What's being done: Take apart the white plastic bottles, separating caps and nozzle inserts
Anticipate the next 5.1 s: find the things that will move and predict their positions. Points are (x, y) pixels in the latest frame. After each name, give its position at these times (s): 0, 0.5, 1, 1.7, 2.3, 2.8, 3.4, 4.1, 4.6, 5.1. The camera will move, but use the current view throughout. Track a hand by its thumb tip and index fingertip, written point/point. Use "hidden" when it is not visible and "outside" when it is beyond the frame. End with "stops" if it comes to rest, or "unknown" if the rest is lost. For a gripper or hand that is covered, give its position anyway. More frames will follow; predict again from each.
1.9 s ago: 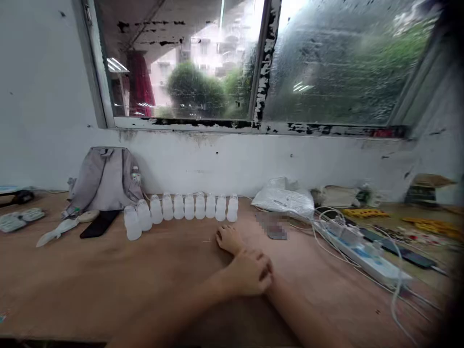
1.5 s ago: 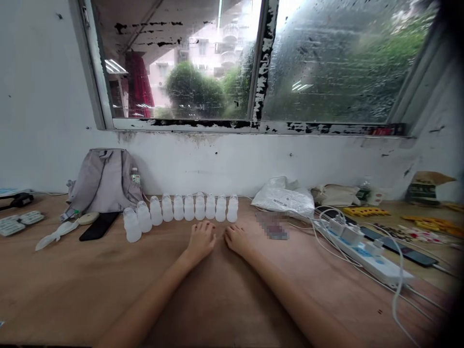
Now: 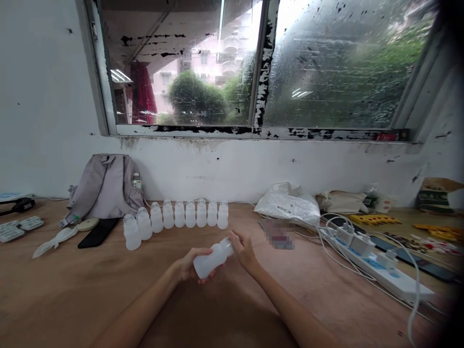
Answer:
white plastic bottle: (212, 260) (198, 243) (211, 250) (206, 249) (210, 258) (206, 249) (206, 240) (234, 219) (235, 215) (235, 215)
clear plastic cap: (229, 246) (245, 235) stops
white screw ring: (226, 249) (201, 228) (219, 243) (215, 234) (222, 245) (227, 235) (226, 244) stops
clear nozzle insert: hidden (202, 221) (209, 223) (219, 227) (227, 241) (229, 233) (227, 237) (225, 241) stops
left hand: (211, 249)/(221, 269) (200, 237)/(207, 238) (216, 257)/(212, 246) (202, 239)/(215, 254) (210, 250)/(219, 266) (206, 242)/(213, 252) (212, 252)/(208, 237) (209, 251)/(207, 236) (210, 253)/(208, 238) (212, 258)/(211, 241)
right hand: (233, 229)/(235, 240) (246, 233)/(247, 229) (219, 236)/(221, 241) (229, 232)/(228, 235) (228, 232)/(228, 238) (234, 230)/(233, 223) (220, 241)/(222, 225) (237, 223)/(240, 214) (240, 229)/(244, 224) (223, 242)/(223, 241)

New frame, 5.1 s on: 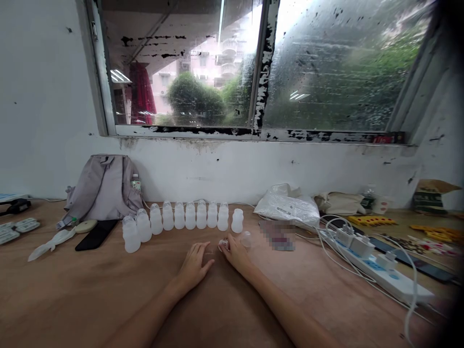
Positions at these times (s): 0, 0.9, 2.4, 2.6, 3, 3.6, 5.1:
white plastic bottle: (223, 217) (223, 217) (223, 219) (221, 223) (215, 227) (206, 224) (207, 219)
clear plastic cap: (223, 207) (223, 207) (222, 208) (220, 210) (221, 215) (232, 220) (236, 237)
white screw ring: (223, 246) (197, 248) (171, 238) stops
white screw ring: (223, 211) (223, 211) hidden hidden hidden (211, 222) (212, 220)
clear nozzle insert: (223, 244) (215, 252) (206, 240) stops
left hand: (213, 261)/(212, 244) (200, 252)/(200, 241) (199, 231)/(202, 222) (216, 225)/(210, 208) (225, 232)/(220, 224) (210, 237)/(203, 225) (209, 229)/(202, 217)
right hand: (223, 244)/(223, 243) (220, 256)/(215, 251) (219, 215)/(223, 207) (218, 214)/(221, 209) (221, 206)/(224, 215) (233, 215)/(232, 216) (224, 229)/(220, 222)

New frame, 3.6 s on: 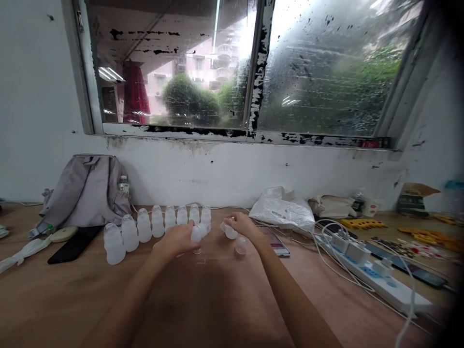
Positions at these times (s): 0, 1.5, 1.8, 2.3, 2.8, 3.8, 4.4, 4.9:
white plastic bottle: (197, 233) (198, 227) (202, 227) (203, 241) (202, 248) (198, 228) (190, 243) (189, 242)
clear plastic cap: (225, 227) (230, 248) stops
white screw ring: (203, 229) (205, 227) (207, 228) (210, 229) (213, 228) (204, 223) stops
left hand: (202, 247)/(195, 233) (201, 237)/(194, 223) (206, 232)/(202, 219) (213, 246)/(209, 239) (212, 248)/(216, 244) (201, 239)/(194, 229) (206, 243)/(208, 240) (204, 248)/(206, 237)
right hand: (227, 221)/(226, 222) (217, 237)/(214, 229) (206, 211)/(212, 221) (206, 215)/(219, 226) (209, 217)/(216, 225) (210, 207)/(216, 220) (213, 211)/(215, 216) (211, 221)/(210, 217)

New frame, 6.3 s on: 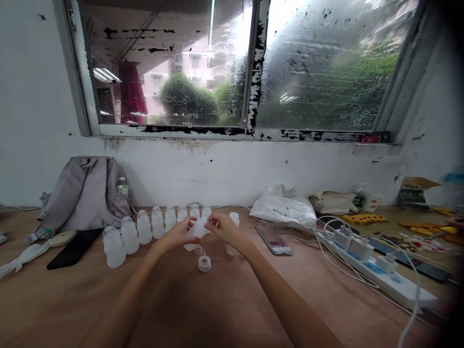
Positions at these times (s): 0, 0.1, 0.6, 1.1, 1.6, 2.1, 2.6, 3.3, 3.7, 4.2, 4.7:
white plastic bottle: (197, 231) (200, 225) (221, 222) stops
white screw ring: (204, 264) (204, 264) (204, 264) (205, 263) (203, 247) (204, 236) (203, 239) (202, 240) (201, 237) (211, 236) (211, 237)
clear nozzle insert: (204, 260) (204, 260) (204, 260) (204, 260) (202, 244) (203, 235) (201, 238) (199, 240) (198, 237) (184, 246) (189, 249)
left hand: (202, 241)/(198, 219) (203, 238)/(197, 214) (207, 255)/(205, 248) (205, 263)/(205, 258) (203, 247)/(203, 246) (201, 234)/(203, 235) (199, 237)/(200, 242) (196, 237)/(198, 242) (198, 234)/(198, 238) (183, 249)/(185, 244) (187, 251)/(189, 247)
right hand: (206, 225)/(207, 225) (212, 220)/(213, 222) (222, 216)/(221, 215) (220, 216)/(219, 209) (205, 264)/(201, 246) (203, 243)/(202, 237) (203, 249)/(201, 241) (201, 250)/(198, 238) (202, 248)/(197, 232) (211, 243)/(206, 229) (210, 246)/(207, 231)

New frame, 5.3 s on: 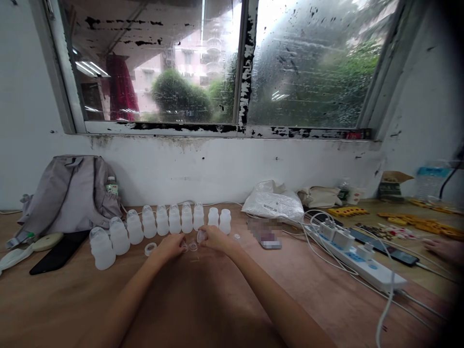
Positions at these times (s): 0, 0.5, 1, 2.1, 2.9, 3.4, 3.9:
white screw ring: (202, 235) (193, 233) (184, 231) hidden (161, 250) stops
right hand: (201, 244)/(197, 232) (198, 246)/(198, 231) (190, 248)/(191, 230) (199, 248)/(197, 244) (221, 239)/(217, 232) (229, 242)/(226, 231) (236, 242)/(231, 233)

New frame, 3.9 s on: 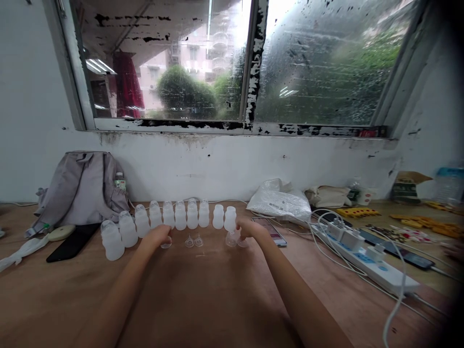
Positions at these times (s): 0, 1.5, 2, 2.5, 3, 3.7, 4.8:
white plastic bottle: (204, 215) (206, 254) (204, 274) (194, 255) (183, 244) (183, 246) (187, 250)
clear plastic cap: (204, 204) (220, 243) (223, 252) (233, 229) (218, 237) stops
left hand: (169, 242)/(170, 238) (208, 264)/(206, 244) (211, 268)/(214, 274) (194, 247)/(204, 253) (184, 237)/(189, 242) (186, 239)/(190, 242) (190, 242)/(193, 246)
right hand: (241, 239)/(236, 230) (218, 232)/(219, 242) (226, 232)/(232, 250) (236, 219)/(236, 227) (212, 230)/(219, 229) (221, 232)/(223, 231) (242, 232)/(237, 228)

